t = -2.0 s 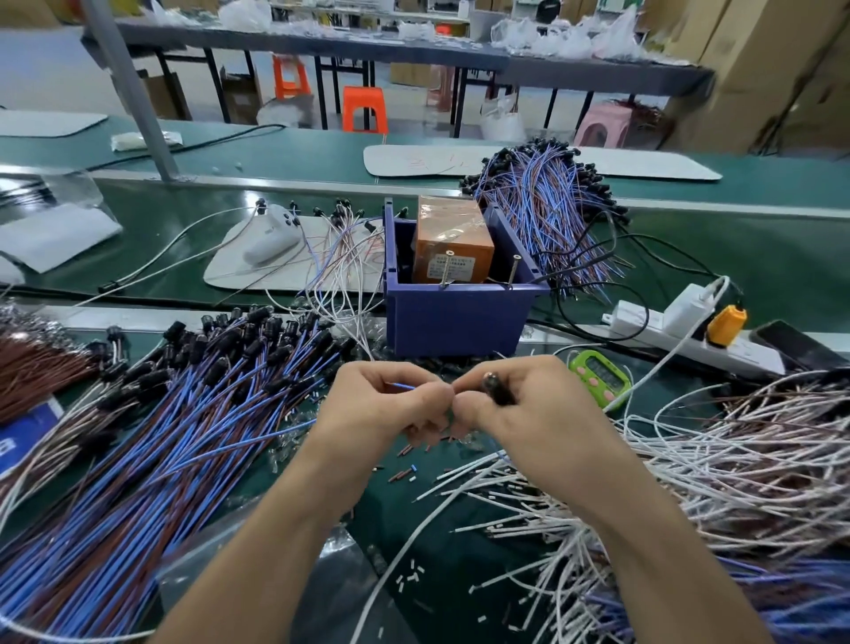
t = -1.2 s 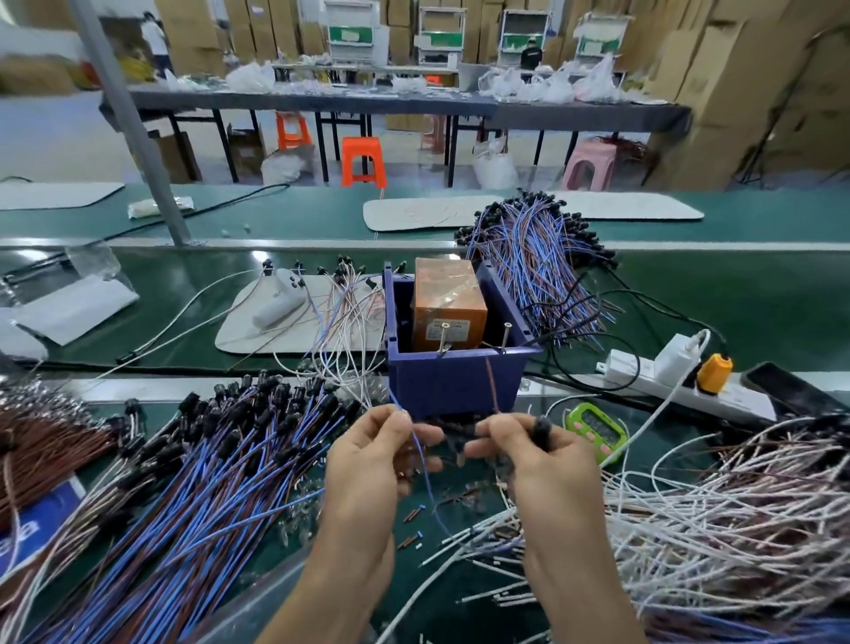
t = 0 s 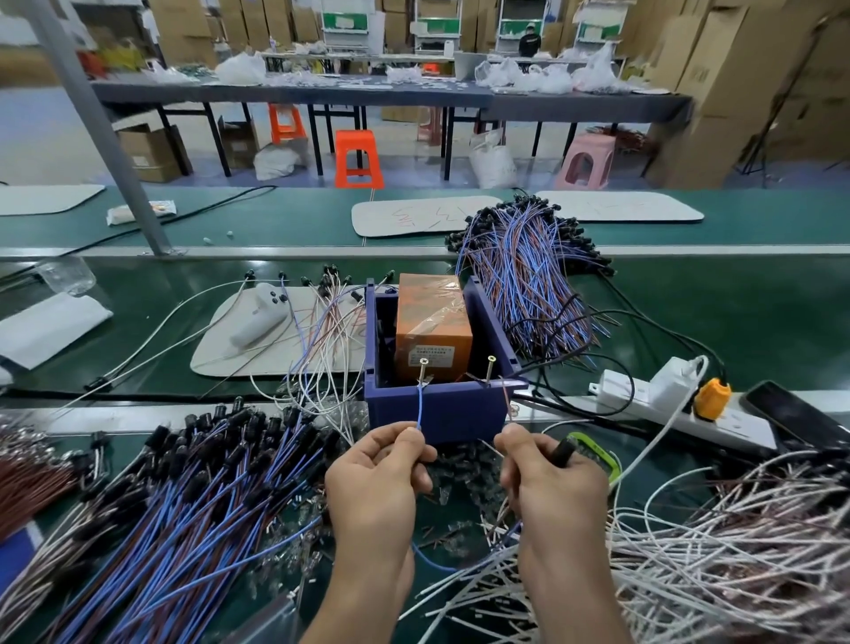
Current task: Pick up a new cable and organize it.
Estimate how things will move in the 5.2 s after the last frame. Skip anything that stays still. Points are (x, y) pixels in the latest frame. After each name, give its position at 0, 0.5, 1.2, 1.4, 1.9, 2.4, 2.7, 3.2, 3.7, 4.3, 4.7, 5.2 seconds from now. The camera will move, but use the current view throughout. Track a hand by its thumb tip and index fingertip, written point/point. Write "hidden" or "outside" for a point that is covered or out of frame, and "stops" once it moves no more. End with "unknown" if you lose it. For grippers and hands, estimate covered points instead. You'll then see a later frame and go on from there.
blue and brown cable with black lamp socket: (458, 570) (450, 583) outside outside outside hidden hidden hidden hidden hidden hidden hidden
blue and brown cable with black lamp socket: hidden hidden hidden hidden hidden hidden hidden hidden hidden (209, 535) (294, 522) (360, 559)
left hand: (412, 434)/(414, 431) (408, 438)/(411, 434) (471, 447)/(509, 514) (481, 500)/(486, 571) outside outside outside/(698, 627) (366, 575)/(385, 596) (204, 562)/(206, 533) (204, 559)/(203, 528) (238, 573)/(234, 565) (256, 574)/(253, 568)
right hand: (507, 427)/(499, 462) (501, 438)/(496, 472) (592, 502)/(574, 503) (826, 540)/(776, 530) outside outside (760, 634)/(742, 585) (416, 581)/(395, 576) (297, 513)/(246, 486) (268, 465)/(259, 483) (421, 453)/(404, 450) (566, 463)/(557, 494)

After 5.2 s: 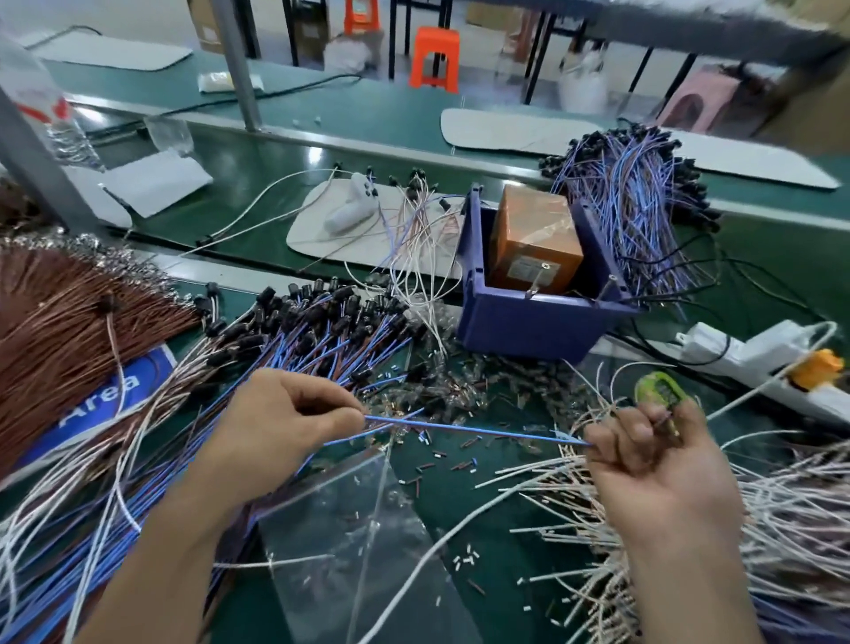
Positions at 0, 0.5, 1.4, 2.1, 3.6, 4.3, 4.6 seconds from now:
blue and brown cable with black lamp socket: (458, 429) (496, 535) (552, 533) (561, 460) (576, 440) (577, 448) (577, 450)
left hand: (364, 421)/(369, 414) (505, 409)/(507, 431) (562, 477)/(582, 449) (497, 368)/(506, 350) (512, 355)/(531, 328) (489, 352)/(505, 335) (495, 347)/(511, 330)
right hand: (668, 391)/(661, 413) (493, 450)/(476, 447) (559, 428)/(568, 452) (632, 355)/(625, 366) (595, 335)/(599, 350) (601, 343)/(600, 357) (604, 350)/(604, 363)

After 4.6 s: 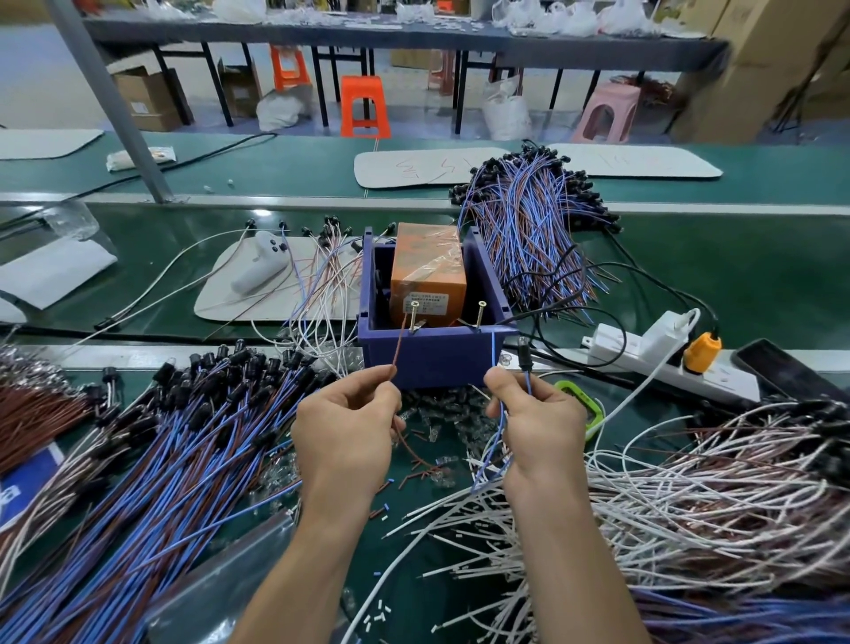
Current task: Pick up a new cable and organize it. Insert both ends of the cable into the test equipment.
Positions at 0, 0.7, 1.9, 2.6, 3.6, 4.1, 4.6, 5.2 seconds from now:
blue and brown cable with black lamp socket: (474, 478) (479, 477) (504, 517) (704, 600) hidden hidden hidden hidden
left hand: (385, 388)/(394, 370) (384, 386)/(394, 370) (492, 442)/(502, 447) (602, 504)/(610, 520) (635, 538)/(637, 563) (447, 459)/(447, 498) (209, 463)/(216, 466) (186, 472)/(187, 465)
right hand: (491, 372)/(488, 386) (495, 373)/(492, 384) (490, 402)/(494, 415) outside (806, 552)/(809, 568) (470, 477)/(460, 476) (302, 442)/(264, 426) (246, 431)/(231, 430)

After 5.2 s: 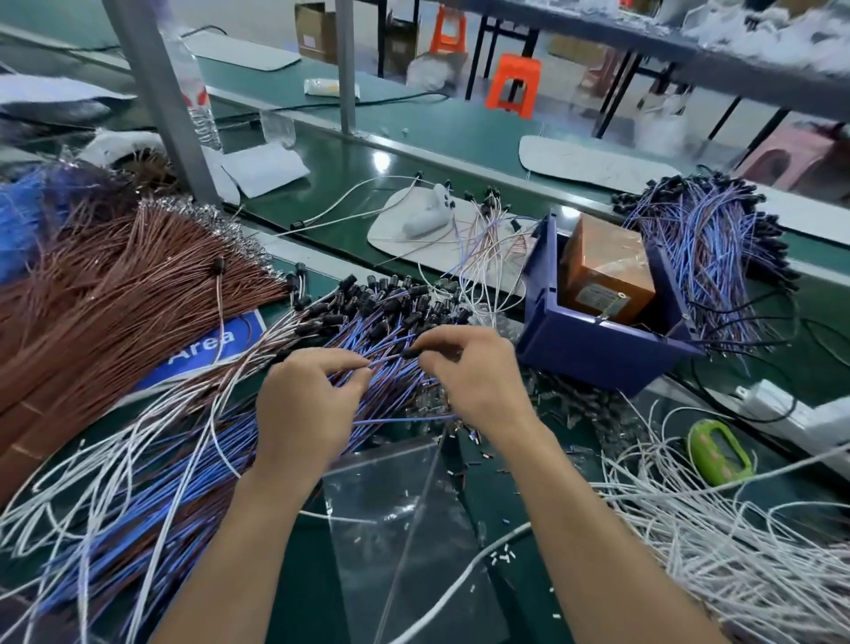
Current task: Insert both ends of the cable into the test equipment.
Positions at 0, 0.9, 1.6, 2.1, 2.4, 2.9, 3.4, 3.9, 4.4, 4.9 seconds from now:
blue and brown cable with black lamp socket: (369, 364) (557, 420) (599, 553) (618, 580) (590, 567) (592, 497) (609, 500) (611, 496) (609, 496) (637, 530)
left hand: (368, 371)/(371, 365) (453, 416)/(465, 406) (529, 427)/(542, 416) (517, 414)/(530, 397) (583, 443)/(594, 442) (570, 348)/(588, 361) (594, 354)/(618, 358) (599, 354)/(623, 360) (596, 354)/(620, 355) (667, 403)/(681, 408)
right hand: (421, 355)/(411, 350) (752, 386)/(731, 374) (575, 453)/(575, 475) (602, 454)/(599, 467) (592, 450)/(588, 460) (678, 419)/(688, 422) (690, 424)/(675, 426) (668, 403)/(661, 414) (661, 404)/(653, 425) (663, 431)/(666, 443)

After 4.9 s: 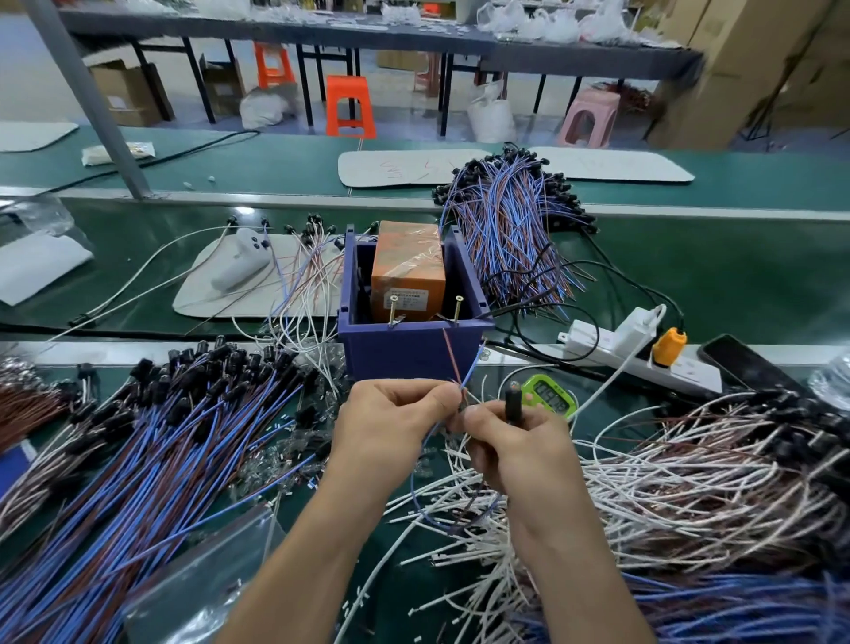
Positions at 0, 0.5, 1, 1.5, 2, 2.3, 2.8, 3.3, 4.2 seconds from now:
blue and brown cable with black lamp socket: (452, 524) (532, 578) outside hidden hidden hidden hidden hidden hidden
blue and brown cable with black lamp socket: hidden hidden hidden hidden hidden hidden hidden (202, 447) (301, 424)
left hand: (456, 387)/(464, 389) (491, 407)/(501, 422) (584, 576)/(600, 587) (631, 591)/(665, 546) (414, 475)/(451, 455) (263, 473)/(300, 413) (196, 452)/(183, 428) (206, 461)/(189, 421) (246, 476)/(242, 469)
right hand: (461, 415)/(456, 429) (577, 447)/(549, 443) outside (805, 549)/(786, 530) (490, 471)/(475, 461) (345, 444)/(330, 444) (297, 425)/(263, 423) (224, 399)/(227, 380) (447, 298)/(443, 307)

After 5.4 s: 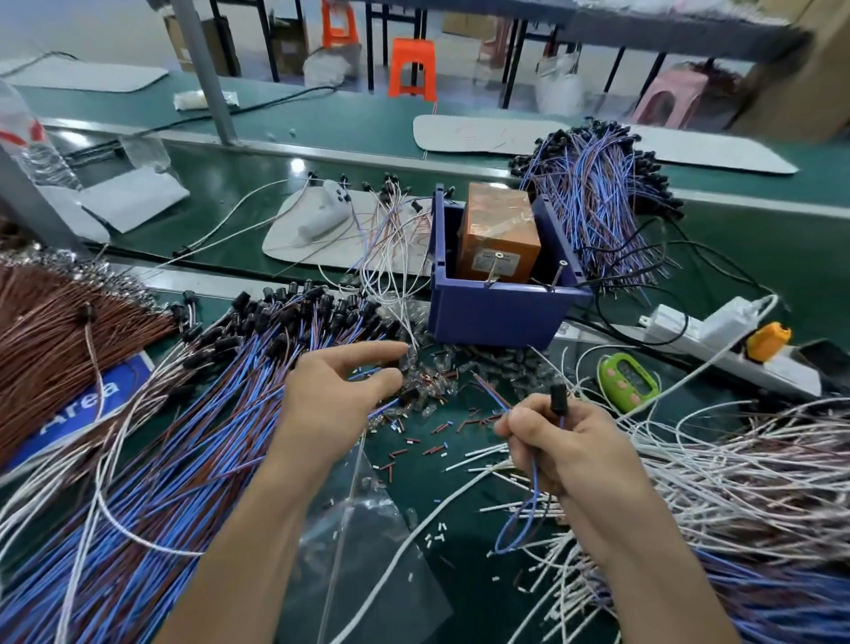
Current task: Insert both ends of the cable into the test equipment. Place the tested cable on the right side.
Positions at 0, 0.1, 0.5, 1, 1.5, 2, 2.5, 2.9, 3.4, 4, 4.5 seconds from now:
blue and brown cable with black lamp socket: (529, 511) (526, 512) (515, 513) (503, 484) (505, 445) (514, 441) (519, 421) (517, 417) (536, 460) (691, 514) outside
left hand: (400, 372)/(408, 352) (443, 388)/(452, 359) (426, 351)/(446, 358) (492, 409)/(506, 407) (470, 310)/(476, 320) (482, 312)/(495, 331) (489, 311)/(501, 332) (486, 312)/(499, 331) (538, 359)/(553, 364) (565, 396)/(591, 417) (722, 595)/(745, 610)
right hand: (506, 416)/(500, 433) (498, 418)/(494, 437) (494, 413)/(487, 429) (533, 379)/(517, 390) (564, 360)/(548, 368) (570, 363)/(555, 370) (563, 330)/(557, 330) (547, 328)/(552, 329) (540, 377)/(534, 389) outside outside

